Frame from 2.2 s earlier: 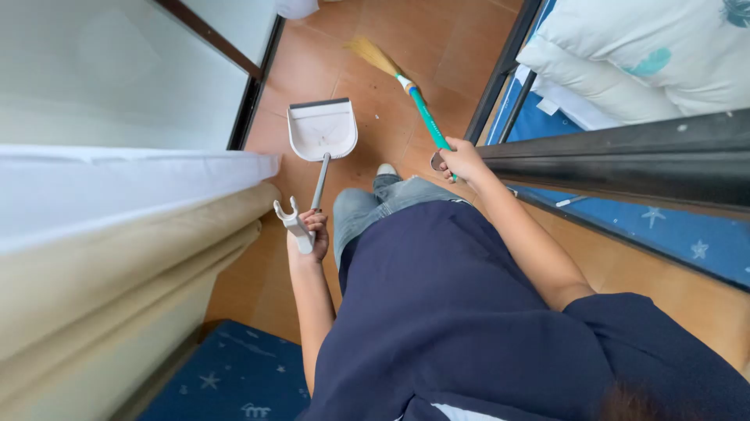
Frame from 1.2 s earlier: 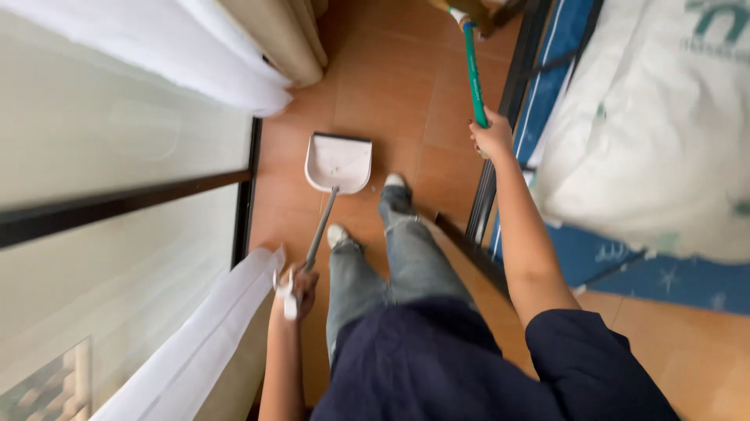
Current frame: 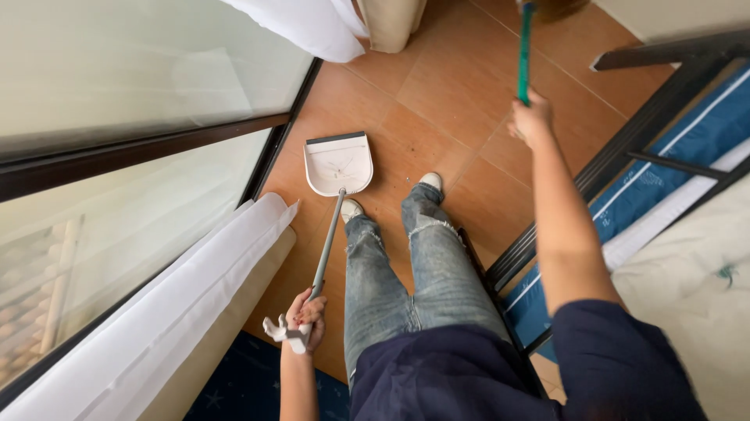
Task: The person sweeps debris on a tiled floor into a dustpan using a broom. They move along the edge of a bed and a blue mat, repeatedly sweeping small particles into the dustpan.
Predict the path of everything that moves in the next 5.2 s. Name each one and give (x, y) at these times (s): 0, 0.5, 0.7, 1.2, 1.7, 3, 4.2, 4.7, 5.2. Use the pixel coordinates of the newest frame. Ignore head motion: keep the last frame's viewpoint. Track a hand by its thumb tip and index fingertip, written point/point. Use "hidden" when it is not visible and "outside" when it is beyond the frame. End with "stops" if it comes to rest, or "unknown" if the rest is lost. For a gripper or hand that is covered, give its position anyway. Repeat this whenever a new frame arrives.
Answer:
white long-handled dustpan: (340, 168) (341, 171) (337, 181) (309, 212) (279, 226) (291, 220) (322, 211) (320, 216) (304, 235)
straw broom with green handle: (529, 12) (418, 65) (417, 92) (524, 84) (397, 148) (453, 105) (475, 180) (462, 209) (447, 204)
left hand: (307, 291)/(310, 295) (306, 297)/(312, 302) (302, 305)/(309, 304) (283, 339)/(295, 330) (264, 338)/(262, 347) (251, 314)/(253, 320) (251, 294)/(254, 300) (239, 295)/(248, 299) (232, 315)/(245, 315)
right hand: (514, 101)/(513, 94) (465, 134)/(456, 111) (504, 160)/(495, 136) (496, 171)/(502, 157) (412, 209)/(412, 212) (455, 176)/(459, 158) (455, 237)/(458, 234) (466, 320)/(478, 299) (440, 268)/(445, 254)

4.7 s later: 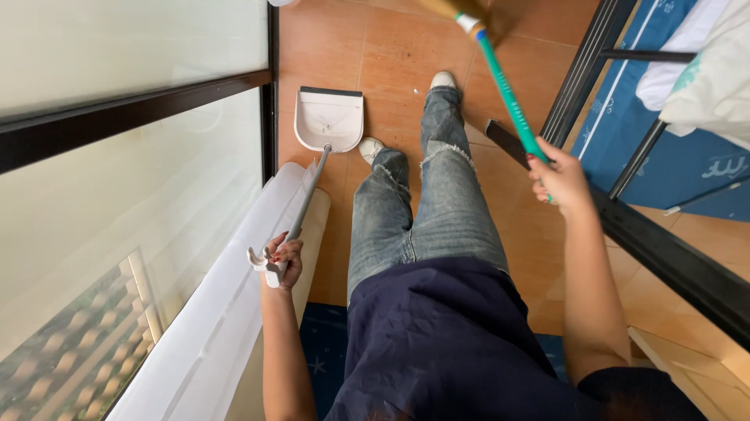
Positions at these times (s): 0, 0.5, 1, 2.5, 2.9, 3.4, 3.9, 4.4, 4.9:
white long-handled dustpan: (328, 124) (321, 152) (314, 156) (301, 155) (315, 147) (323, 148) (328, 131) stops
straw broom with green handle: (479, 33) (460, 50) (371, 102) (448, 15) (383, 98) (555, 74) (426, 99) (539, 90) (388, 113)
left hand: (282, 233)/(292, 234) (285, 257)/(297, 253) (287, 259)/(290, 263) (272, 246)/(273, 249) (279, 249)/(285, 248) (277, 241)/(280, 245) (268, 227)/(268, 232) (267, 223)/(271, 227) (253, 216)/(253, 224)
right hand: (528, 161)/(534, 136) (479, 131)/(479, 113) (444, 181)/(439, 160) (455, 83)/(458, 74) (440, 176)/(434, 159) (544, 175)/(544, 166) (442, 175)/(440, 168) (540, 190)/(540, 186) (400, 190)/(403, 174)

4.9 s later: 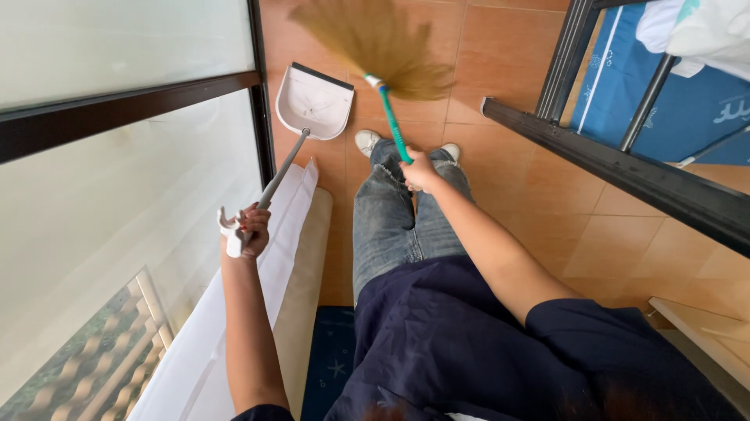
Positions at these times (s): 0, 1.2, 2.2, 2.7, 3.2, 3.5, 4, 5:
white long-handled dustpan: (314, 108) (345, 196) (327, 259) (339, 269) (353, 267) (354, 266) (360, 267) (372, 267)
straw broom with green handle: (380, 85) (489, 63) (333, 197) (340, 184) (375, 201) (402, 211) (435, 149) (482, 159)
left hand: (252, 204)/(252, 211) (349, 314)/(356, 317) (361, 346)/(363, 342) (366, 348)/(368, 350) (367, 347)/(369, 354) (361, 343)/(363, 351) stops
right hand: (400, 164)/(402, 148) (535, 159)/(535, 140) (404, 219)/(395, 205) (408, 210)/(397, 191) (434, 234)/(433, 222) (498, 261)/(489, 244) (462, 192)/(462, 180) (503, 208)/(502, 199)

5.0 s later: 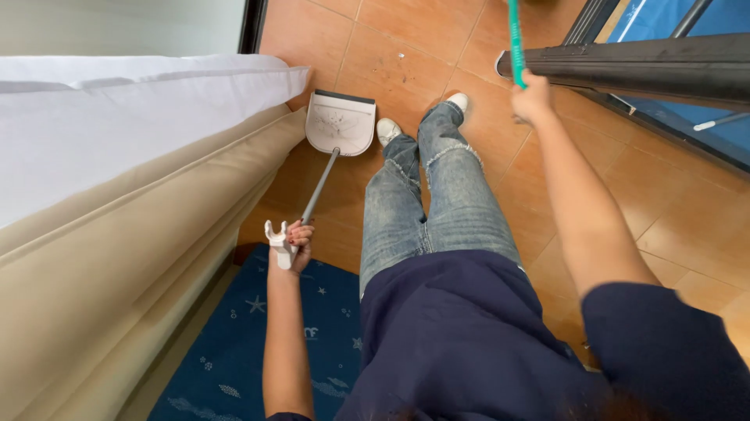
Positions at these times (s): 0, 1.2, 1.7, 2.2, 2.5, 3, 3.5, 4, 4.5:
white long-handled dustpan: (340, 127) (359, 185) (353, 183) (336, 188) (330, 194) (322, 200) (322, 216) (317, 237) (300, 257)
straw broom with green handle: (513, 6) (533, 168) (398, 175) (444, 153) (434, 135) (391, 198) (426, 142) (431, 115) (299, 176)
left hand: (295, 221)/(295, 226) (309, 256)/(314, 261) (299, 243)/(298, 251) (295, 263)/(297, 266) (294, 269)/(296, 273) (296, 279)/(302, 280) (304, 299)/(313, 296) (321, 324)/(327, 318) (314, 344)/(317, 340)
right hand: (516, 85)/(517, 76) (546, 230)/(541, 229) (430, 229)/(426, 216) (510, 242)/(505, 223) (457, 198)/(459, 188) (475, 280)/(468, 261) (511, 224)/(505, 206) (441, 146)/(442, 144) (347, 201)/(341, 188)

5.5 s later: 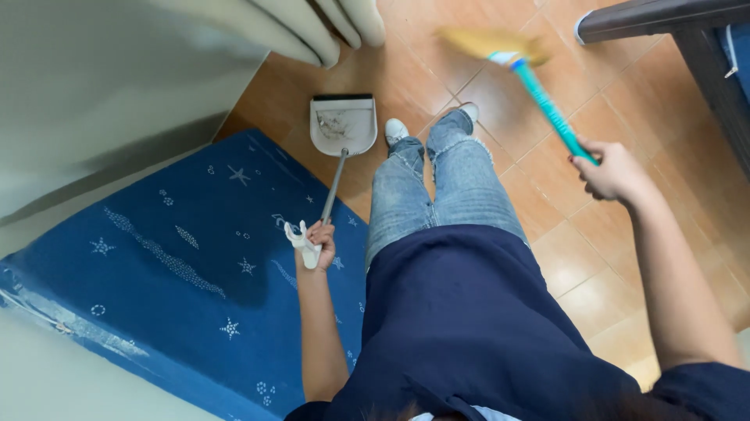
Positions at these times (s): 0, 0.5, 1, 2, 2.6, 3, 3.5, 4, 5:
white long-handled dustpan: (343, 129) (339, 148) (352, 134) (374, 117) (401, 171) (393, 201) (359, 211) (351, 215) (356, 210)
straw broom with green handle: (517, 64) (300, 101) (380, 2) (425, 52) (503, 149) (516, 179) (463, 199) (346, 154) (438, 133)
left hand: (317, 222)/(324, 219) (322, 240)/(326, 240) (325, 243)/(335, 234) (328, 229)/(339, 222) (346, 272)/(362, 265) (345, 295)/(363, 286) (318, 302)/(335, 294) (324, 301)/(335, 297) (333, 315)/(339, 309)
right hand: (574, 161)/(572, 153) (394, 149)/(383, 141) (420, 55)/(423, 55) (433, 71)/(433, 78) (502, 179)/(502, 178) (525, 256)/(523, 240) (497, 291)/(492, 272) (395, 206)/(393, 200) (433, 167)/(434, 163)

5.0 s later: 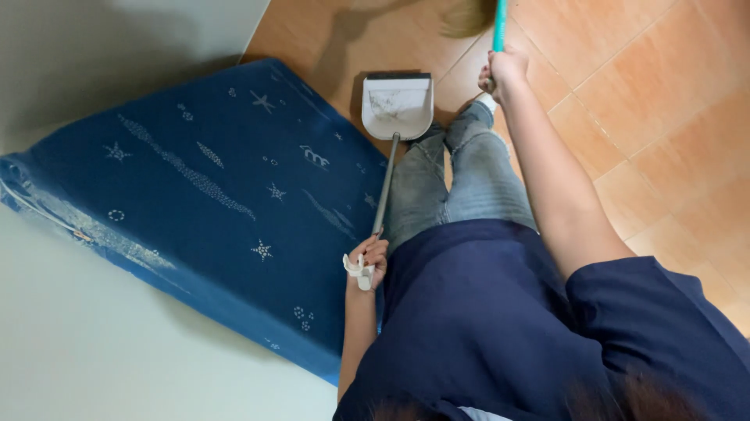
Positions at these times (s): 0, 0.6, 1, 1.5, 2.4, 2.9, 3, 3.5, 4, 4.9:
white long-handled dustpan: (397, 110) (427, 123) (445, 123) (429, 129) (422, 112) (474, 59) (495, 40) outside (604, 3) (580, 28)
straw broom with green handle: (502, 7) (693, 33) (685, 67) (438, 37) (542, 25) outside outside outside outside (744, 54)
left hand: (371, 236)/(379, 229) (376, 229)/(377, 234) (385, 220)/(394, 221) (382, 236)/(391, 236) (371, 230)/(384, 225) (394, 158)/(408, 155) (409, 139)/(419, 138) (484, 102)/(482, 104) (505, 74)/(511, 80) (483, 87)/(484, 90)
right hand: (491, 58)/(492, 52) (711, 139)/(718, 122) (741, 198)/(728, 184) (516, 118)/(504, 101) (572, 79)/(578, 73) (722, 135)/(731, 100) outside (671, 56)/(670, 54) outside outside/(746, 195)

